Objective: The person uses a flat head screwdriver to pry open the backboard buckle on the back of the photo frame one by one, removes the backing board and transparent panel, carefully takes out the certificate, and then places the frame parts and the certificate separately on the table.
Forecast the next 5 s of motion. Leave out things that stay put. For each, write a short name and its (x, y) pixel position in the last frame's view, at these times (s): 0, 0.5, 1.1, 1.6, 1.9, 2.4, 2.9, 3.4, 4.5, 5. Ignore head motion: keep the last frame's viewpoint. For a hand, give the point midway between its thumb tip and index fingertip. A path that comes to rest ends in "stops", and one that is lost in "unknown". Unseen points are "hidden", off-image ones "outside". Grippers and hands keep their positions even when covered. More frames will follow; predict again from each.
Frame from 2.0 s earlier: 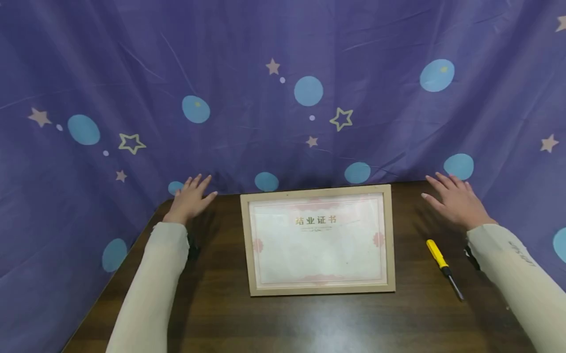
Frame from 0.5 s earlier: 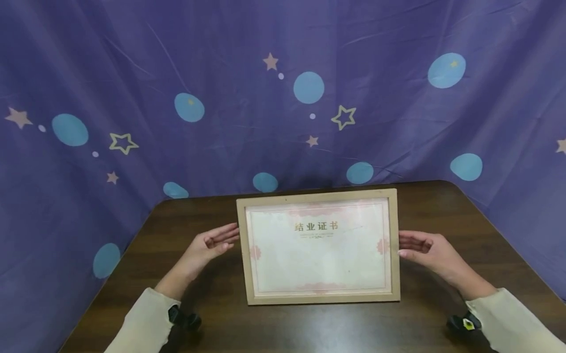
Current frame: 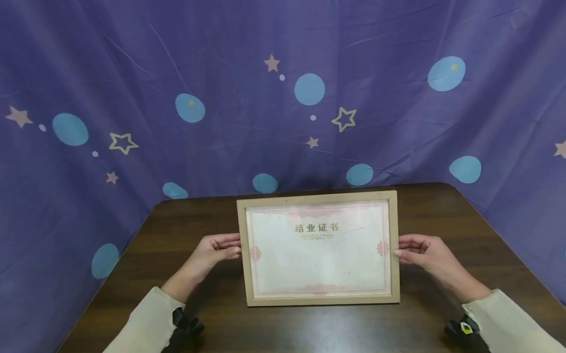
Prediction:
wooden photo frame with certificate: (320, 250) (320, 250) (320, 250) (317, 247) (317, 241) (319, 236) (318, 232) (318, 233) (319, 246) (315, 247)
left hand: (234, 243) (240, 245) (239, 245) (236, 243) (235, 240) (236, 233) (228, 226) (230, 225) (239, 246) (239, 243)
right hand: (388, 248) (386, 250) (386, 253) (383, 250) (384, 244) (388, 239) (390, 239) (390, 243) (391, 235) (389, 237)

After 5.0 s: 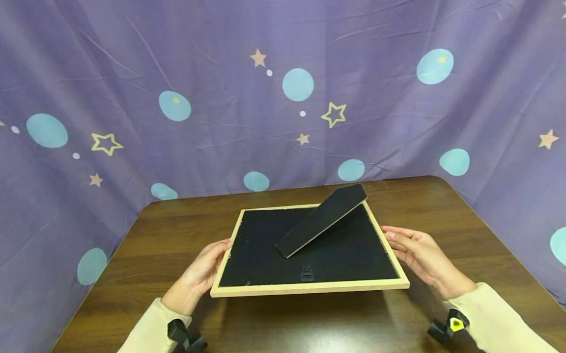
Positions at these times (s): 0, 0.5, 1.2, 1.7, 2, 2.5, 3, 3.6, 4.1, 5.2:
wooden photo frame with certificate: (307, 245) (311, 251) (310, 259) (311, 268) (311, 274) (310, 276) (312, 277) (312, 276) (316, 279) (310, 279)
left hand: (229, 244) (238, 249) (237, 257) (238, 268) (236, 278) (237, 283) (236, 287) (237, 270) (241, 254) (223, 273)
right hand: (380, 233) (375, 245) (370, 254) (368, 264) (371, 269) (372, 258) (360, 228) (366, 234) (379, 249) (347, 241)

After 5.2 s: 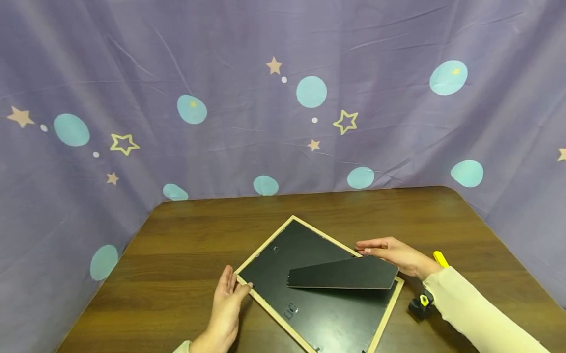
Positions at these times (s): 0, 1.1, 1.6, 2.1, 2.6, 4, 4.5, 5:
left hand: (232, 274) (247, 265) (257, 245) (259, 254) (262, 262) stops
right hand: (356, 248) (364, 276) (364, 291) (358, 276) (361, 273) (387, 268) (432, 249) (438, 257)

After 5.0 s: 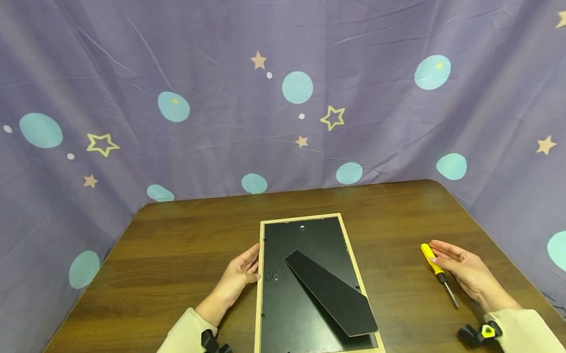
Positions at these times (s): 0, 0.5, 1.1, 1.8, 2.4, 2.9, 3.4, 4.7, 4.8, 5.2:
yellow-handled screwdriver: (438, 271) (432, 272) (428, 266) (386, 233) (328, 213) (294, 213) (291, 228) (292, 230) stops
right hand: (425, 251) (412, 259) (403, 256) (385, 223) (326, 202) (296, 199) (297, 220) (297, 229) stops

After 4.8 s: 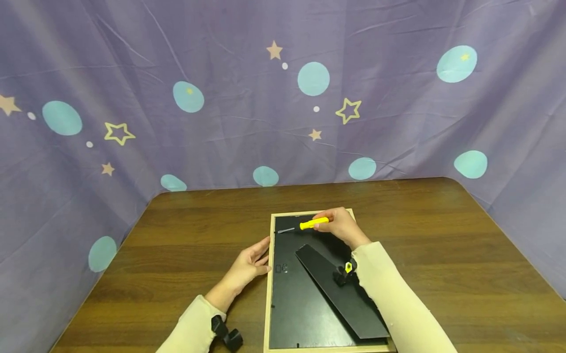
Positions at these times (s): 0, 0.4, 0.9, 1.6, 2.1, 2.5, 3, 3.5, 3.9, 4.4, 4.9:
yellow-handled screwdriver: (303, 226) (302, 227) (302, 228) (301, 228) (299, 224) (297, 221) (294, 218) (291, 216) (291, 216) (299, 222) (295, 219)
right hand: (308, 224) (307, 226) (307, 228) (305, 226) (302, 219) (298, 216) (293, 212) (287, 207) (287, 207) (300, 215) (295, 211)

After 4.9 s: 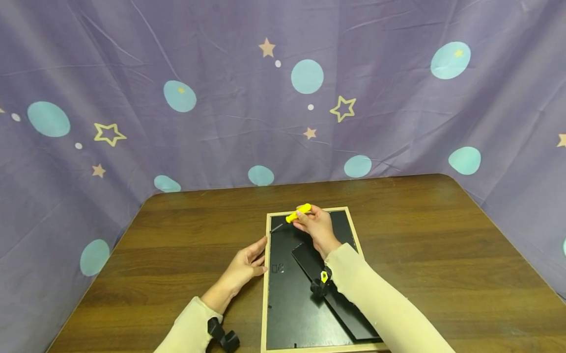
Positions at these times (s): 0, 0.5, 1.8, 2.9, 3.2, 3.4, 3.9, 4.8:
yellow-handled screwdriver: (291, 219) (284, 215) (270, 212) (287, 216) (290, 250) (294, 271) (302, 292) (302, 298)
right hand: (290, 211) (279, 206) (260, 200) (284, 209) (290, 241) (295, 263) (304, 288) (309, 298)

